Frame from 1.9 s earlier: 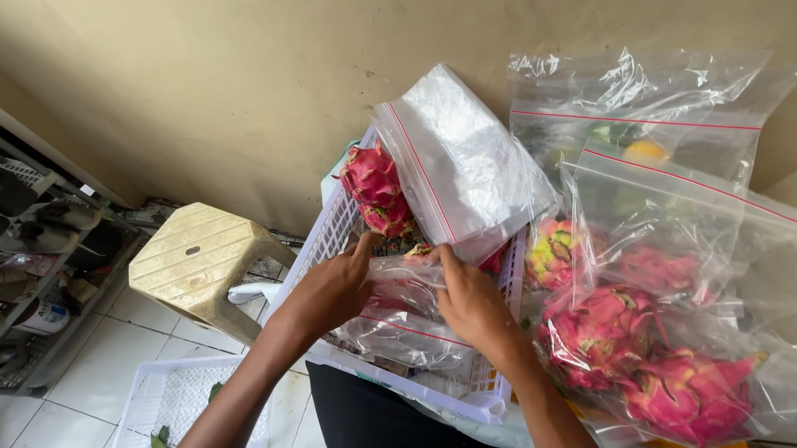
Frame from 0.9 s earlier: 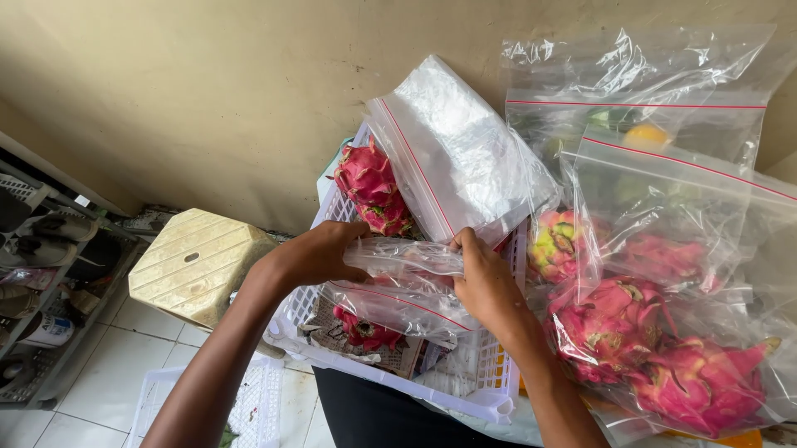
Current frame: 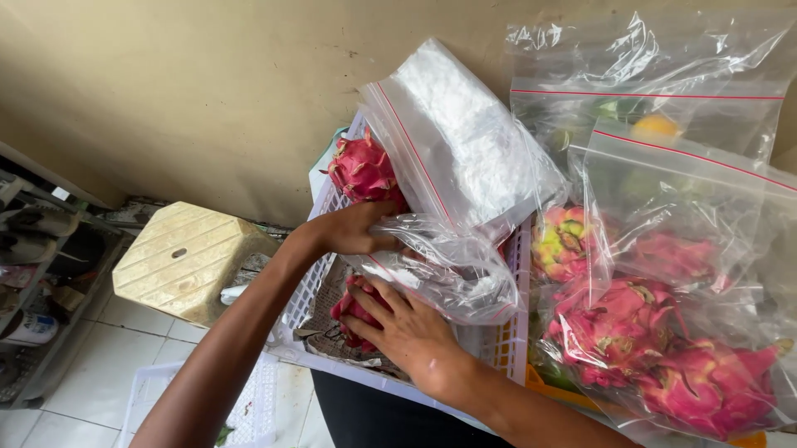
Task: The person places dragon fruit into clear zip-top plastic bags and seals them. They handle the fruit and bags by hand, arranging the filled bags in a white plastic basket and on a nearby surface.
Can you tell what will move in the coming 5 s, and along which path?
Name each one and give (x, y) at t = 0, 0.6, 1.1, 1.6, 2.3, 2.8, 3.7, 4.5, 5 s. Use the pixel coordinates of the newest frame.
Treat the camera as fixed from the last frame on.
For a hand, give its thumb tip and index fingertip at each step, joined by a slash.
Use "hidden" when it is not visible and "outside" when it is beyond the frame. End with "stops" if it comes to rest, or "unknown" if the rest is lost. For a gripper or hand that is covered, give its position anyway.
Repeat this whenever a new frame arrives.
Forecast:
clear zip-top bag with red seal: (446, 268) (455, 254) (471, 280) (400, 329) (392, 270) (411, 333) (374, 302) (393, 271) (403, 316)
pink dragon fruit: (364, 314) (361, 315) (397, 325) (424, 271) (401, 310) (390, 291) (356, 296) (374, 281) (381, 299)
left hand: (401, 244)/(406, 222) (400, 222)/(399, 220) (393, 247)/(404, 232) (383, 292)/(415, 260) (388, 263)/(405, 243) (372, 256)/(369, 222) (338, 261)/(343, 230) (390, 317)/(368, 227) (382, 319)/(407, 247)
right hand: (418, 362)/(344, 315) (387, 343)/(339, 300) (413, 398)/(443, 265) (409, 311)/(443, 235) (388, 352)/(407, 268) (385, 290)/(401, 251) (338, 327)/(361, 271) (364, 356)/(385, 302) (387, 369)/(417, 341)

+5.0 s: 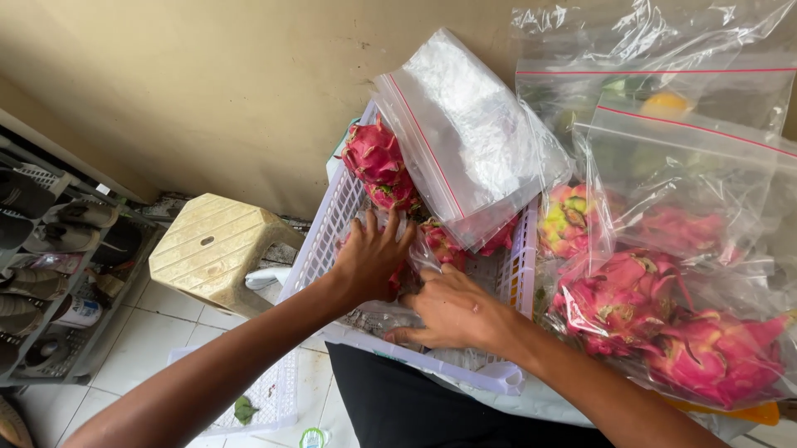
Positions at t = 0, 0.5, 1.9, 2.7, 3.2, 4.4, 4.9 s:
clear zip-top bag with red seal: (405, 289) (408, 279) (398, 269) (406, 282) (395, 285) (405, 286) (375, 253)
pink dragon fruit: (384, 271) (360, 264) (372, 266) (372, 266) (372, 266) (372, 266) (385, 246)
pink dragon fruit with yellow patch: hidden hidden (485, 216) (485, 216) (484, 221) (435, 210) (414, 233)
stack of empty zip-top bags: (471, 134) (471, 134) (432, 41) (440, 122) stops
left hand: (387, 294)/(410, 224) (401, 286)/(390, 221) (439, 61)/(432, 77) (398, 274)/(431, 222) (393, 274)/(407, 241) (428, 213)/(429, 220) (387, 199)/(407, 187)
right hand: (387, 334)/(418, 313) (448, 315)/(448, 317) (437, 320)/(444, 307) (469, 252)/(447, 244) (430, 257)/(417, 232) (408, 265)/(471, 185) (418, 269)/(428, 222)

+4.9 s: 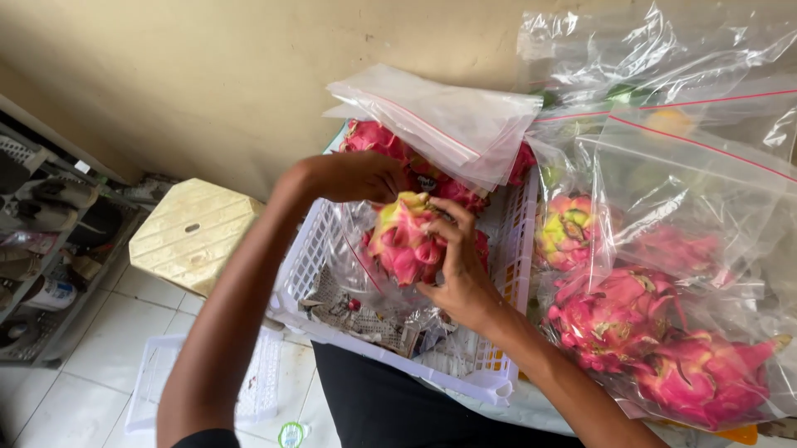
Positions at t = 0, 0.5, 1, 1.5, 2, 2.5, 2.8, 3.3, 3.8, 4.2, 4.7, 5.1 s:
clear zip-top bag with red seal: (367, 255) (367, 241) (388, 268) (375, 271) (409, 303) (414, 305) (430, 317) (422, 312) (422, 318) (424, 304) (423, 291) (425, 270)
pink dragon fruit: (380, 251) (408, 316) stops
pink dragon fruit with yellow patch: (410, 239) (423, 229) (430, 233) (414, 249) (408, 269) (417, 312) (440, 333) (443, 333) (446, 333) (451, 303) stops
left hand: (383, 200)/(404, 188) (360, 319)/(384, 285) (431, 352)/(405, 330) (408, 325)/(406, 324) (410, 336)/(410, 316) (386, 274)/(395, 238) (402, 317)/(442, 254) (394, 299)/(435, 257) (424, 295)/(439, 266) (412, 284)/(401, 251) (381, 256)/(361, 262) (359, 214)/(346, 246)
right hand: (411, 276)/(426, 230) (407, 274)/(447, 208) (406, 273)/(455, 206) (416, 296)/(437, 242) (466, 319)/(422, 255) (491, 322)/(448, 323) (509, 355)/(419, 323) (506, 363)/(430, 334) (489, 355)/(430, 318) (502, 332)/(469, 296) (510, 317)/(491, 305) (469, 347)/(496, 305)

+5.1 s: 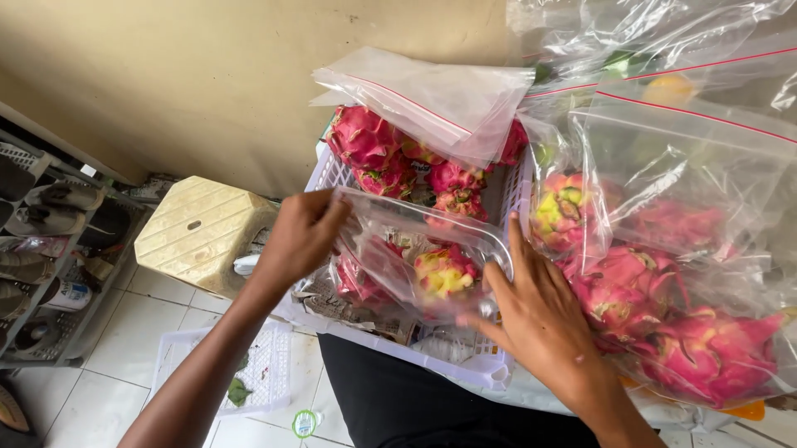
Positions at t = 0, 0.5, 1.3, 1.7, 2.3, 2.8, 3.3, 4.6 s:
clear zip-top bag with red seal: (417, 255) (410, 238) (396, 254) (418, 250) (430, 251) (401, 225) (385, 247) (441, 258)
pink dragon fruit: (367, 270) (365, 271) (350, 280) (364, 272) (380, 268) (362, 277) (342, 304) hidden
pink dragon fruit with yellow patch: (446, 275) (444, 276) (420, 288) (440, 281) (453, 278) (442, 271) (410, 294) hidden
left hand: (347, 202)/(335, 235) (248, 173)/(271, 199) (267, 220)/(275, 208) (319, 274)/(322, 221) (341, 217)/(335, 206) (223, 162)/(254, 187) (237, 187)/(266, 194) (427, 215)/(451, 214)
right hand: (468, 331)/(493, 286) (584, 206)/(591, 210) (553, 217)/(555, 200) (593, 209)/(594, 194) (585, 257)/(630, 178) (586, 149)/(565, 149) (547, 149)/(549, 157) (456, 289)/(419, 282)

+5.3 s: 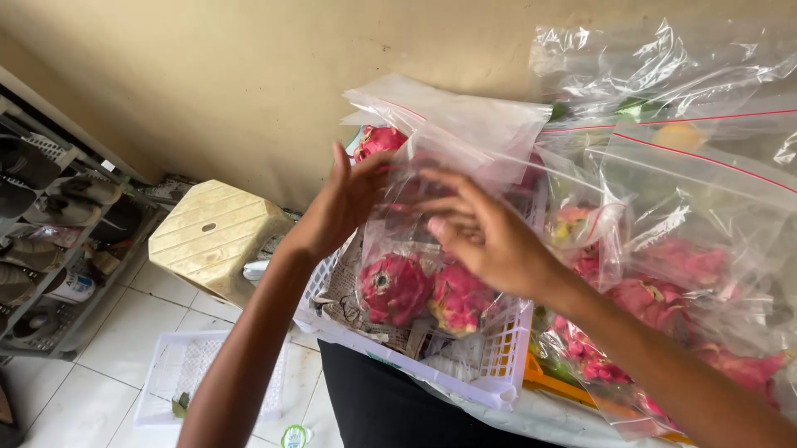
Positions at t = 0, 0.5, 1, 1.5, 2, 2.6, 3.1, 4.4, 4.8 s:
clear zip-top bag with red seal: (436, 243) (464, 250) (471, 262) (489, 252) (483, 247) stops
left hand: (361, 159)/(425, 152) (388, 230)/(411, 216) (400, 285)/(395, 278) (430, 289)/(429, 286) (441, 269)/(440, 268) (412, 269)/(413, 265) (435, 275)/(430, 274) (423, 276)/(424, 276) (445, 285)/(441, 278)
right hand: (438, 233)/(425, 172) (479, 337)/(470, 309) (439, 277)/(446, 268) (445, 286)/(449, 285) (452, 272)/(452, 269) (451, 276)/(456, 272) (450, 277)/(455, 277) (456, 283)/(462, 280) (456, 284)/(461, 283)

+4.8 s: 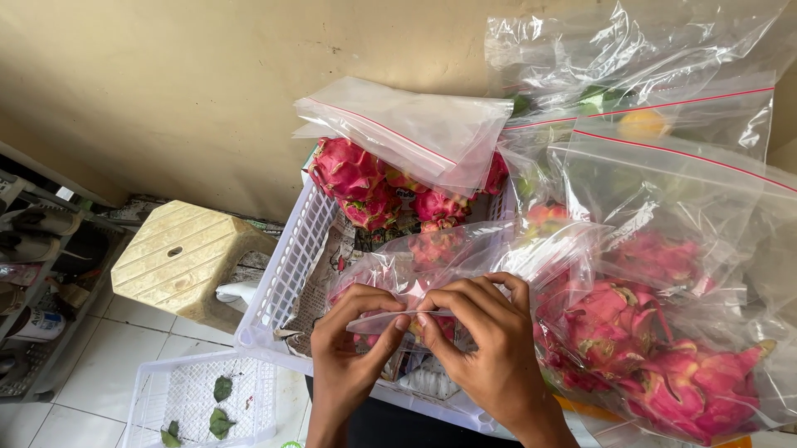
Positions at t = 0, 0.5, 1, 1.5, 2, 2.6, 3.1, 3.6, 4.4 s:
left hand: (409, 316)/(404, 308) (407, 319)/(407, 315) (384, 311)/(389, 310) (380, 319)/(350, 319) (396, 301)/(406, 308) (402, 307)/(412, 304) (390, 301)/(394, 300) (410, 298)/(413, 307) (412, 303)/(415, 310)
right hand: (421, 313)/(425, 313) (412, 326)/(417, 312) (412, 317)/(418, 312) (426, 311)/(431, 307) (438, 305)/(434, 303) (429, 310)/(431, 309) (443, 301)/(445, 295) (442, 305)/(441, 302) (433, 304)/(435, 306)

